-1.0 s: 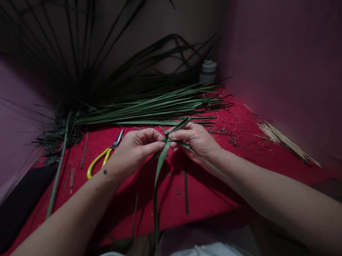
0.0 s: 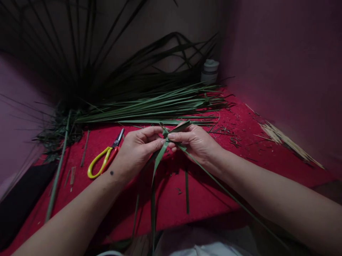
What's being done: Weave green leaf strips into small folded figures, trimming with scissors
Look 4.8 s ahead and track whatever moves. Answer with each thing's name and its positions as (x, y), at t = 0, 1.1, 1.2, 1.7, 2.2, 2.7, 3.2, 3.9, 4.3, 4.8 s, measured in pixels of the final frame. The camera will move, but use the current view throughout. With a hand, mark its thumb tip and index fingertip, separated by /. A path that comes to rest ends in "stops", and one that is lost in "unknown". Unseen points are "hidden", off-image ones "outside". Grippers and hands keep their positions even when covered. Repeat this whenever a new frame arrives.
left hand: (169, 142)/(168, 131) (169, 142)/(168, 139) (168, 143)/(168, 139) (169, 145)/(169, 143) (165, 139)/(166, 138) (168, 137)/(169, 138) (167, 136)/(165, 143) stops

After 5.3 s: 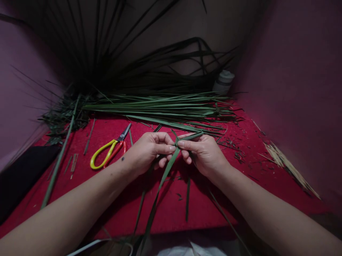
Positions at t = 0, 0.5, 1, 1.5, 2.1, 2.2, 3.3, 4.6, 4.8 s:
left hand: (178, 149)/(173, 148) (177, 144)/(175, 144) (179, 145)/(175, 149) (178, 142)/(173, 145) (178, 140)/(173, 146) (178, 141)/(174, 147) (184, 144)/(176, 148) (176, 141)/(175, 145) (180, 146)/(183, 145)
right hand: (179, 142)/(179, 140) (178, 143)/(176, 137) (179, 141)/(179, 137) (177, 143)/(178, 141) (176, 142)/(180, 141) (176, 142)/(180, 143) (182, 139)/(185, 139) (184, 137)/(186, 134) (185, 135)/(186, 133)

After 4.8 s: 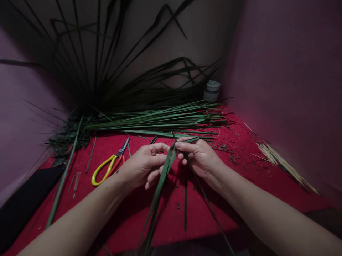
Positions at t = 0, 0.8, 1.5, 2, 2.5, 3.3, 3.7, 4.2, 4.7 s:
partly woven green leaf strip: (173, 149) (169, 157) (167, 164) (168, 167) (167, 165) (169, 162) (166, 164) (166, 164) (165, 167)
left hand: (172, 155)/(177, 154) (163, 152)/(168, 152) (158, 150)/(166, 148) (137, 136)/(144, 132) (100, 146)/(107, 134) (134, 158)/(134, 164) (160, 154)/(163, 150) (165, 166)/(169, 151) (165, 170)/(170, 161)
right hand: (176, 145)/(178, 142) (171, 161)/(173, 154) (168, 168)/(173, 161) (170, 172)/(175, 164) (169, 172)/(168, 162) (169, 167)/(170, 158) (167, 170)/(170, 160) (167, 169)/(168, 161) (166, 171)/(168, 163)

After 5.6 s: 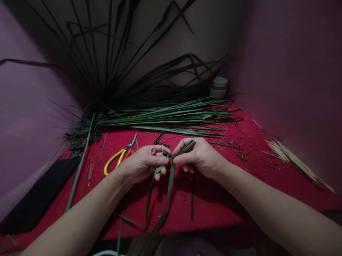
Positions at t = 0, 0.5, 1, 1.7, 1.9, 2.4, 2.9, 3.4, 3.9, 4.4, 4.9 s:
partly woven green leaf strip: (172, 159) (172, 159) (173, 152) (173, 149) (173, 146) (173, 146) (172, 148) (176, 145) (175, 146) (178, 144) (178, 148)
left hand: (170, 161)/(170, 154) (171, 160)/(168, 150) (175, 160)/(169, 143) (171, 163)/(169, 140) (171, 163)/(172, 145) (170, 151)/(171, 135) (169, 155)/(173, 149) (170, 158)/(172, 146) (178, 165)/(181, 165) (174, 163)/(177, 167) (177, 155)/(178, 150)
right hand: (172, 161)/(175, 155) (173, 160)/(175, 155) (176, 154)/(174, 154) (177, 151)/(171, 146) (177, 149)/(173, 144) (175, 149)/(175, 145) (174, 152)/(172, 145) (177, 148)/(176, 141) (176, 149)/(177, 143) (181, 148)/(179, 141) (183, 153)/(179, 146)

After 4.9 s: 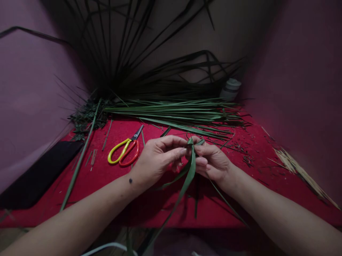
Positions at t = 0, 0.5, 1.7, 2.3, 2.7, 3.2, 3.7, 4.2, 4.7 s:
left hand: (189, 150)/(190, 146) (188, 147)/(185, 148) (186, 151)/(186, 157) (188, 167)/(194, 169) (188, 161)/(191, 161) (188, 150)/(195, 147) (189, 152)/(193, 150) (190, 155)/(190, 159) (187, 153)/(187, 162)
right hand: (196, 149)/(192, 142) (192, 151)/(189, 144) (194, 141)/(195, 134) (194, 141)/(191, 135) (194, 142)/(193, 137) (190, 143)/(188, 136) (189, 143)/(187, 139) (187, 144)/(188, 147) (187, 143)/(188, 148)

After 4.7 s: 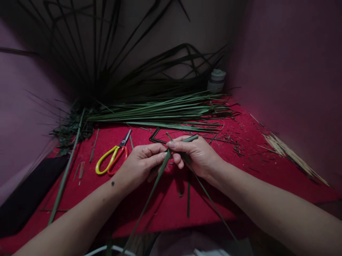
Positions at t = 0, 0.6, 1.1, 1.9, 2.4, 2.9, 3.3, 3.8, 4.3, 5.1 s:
partly woven green leaf strip: (169, 148) (171, 149) (168, 152) (167, 153) (167, 154) (168, 149) (165, 154) (165, 158) stops
left hand: (172, 154)/(174, 162) (172, 155)/(169, 150) (169, 163)/(175, 161) (166, 164)/(171, 162) (171, 164)/(174, 167) (160, 154)/(164, 152) (164, 150)/(165, 146) (164, 153)/(164, 151) (160, 153)/(163, 155) (164, 153)/(161, 156)
right hand: (170, 143)/(172, 148) (171, 142)/(171, 148) (168, 148)/(170, 149) (166, 149)/(168, 155) (167, 152)/(171, 160) (167, 147)/(169, 153) (165, 154)/(167, 163) (165, 157)/(168, 164) (164, 157)/(167, 162) (162, 159)/(164, 167)

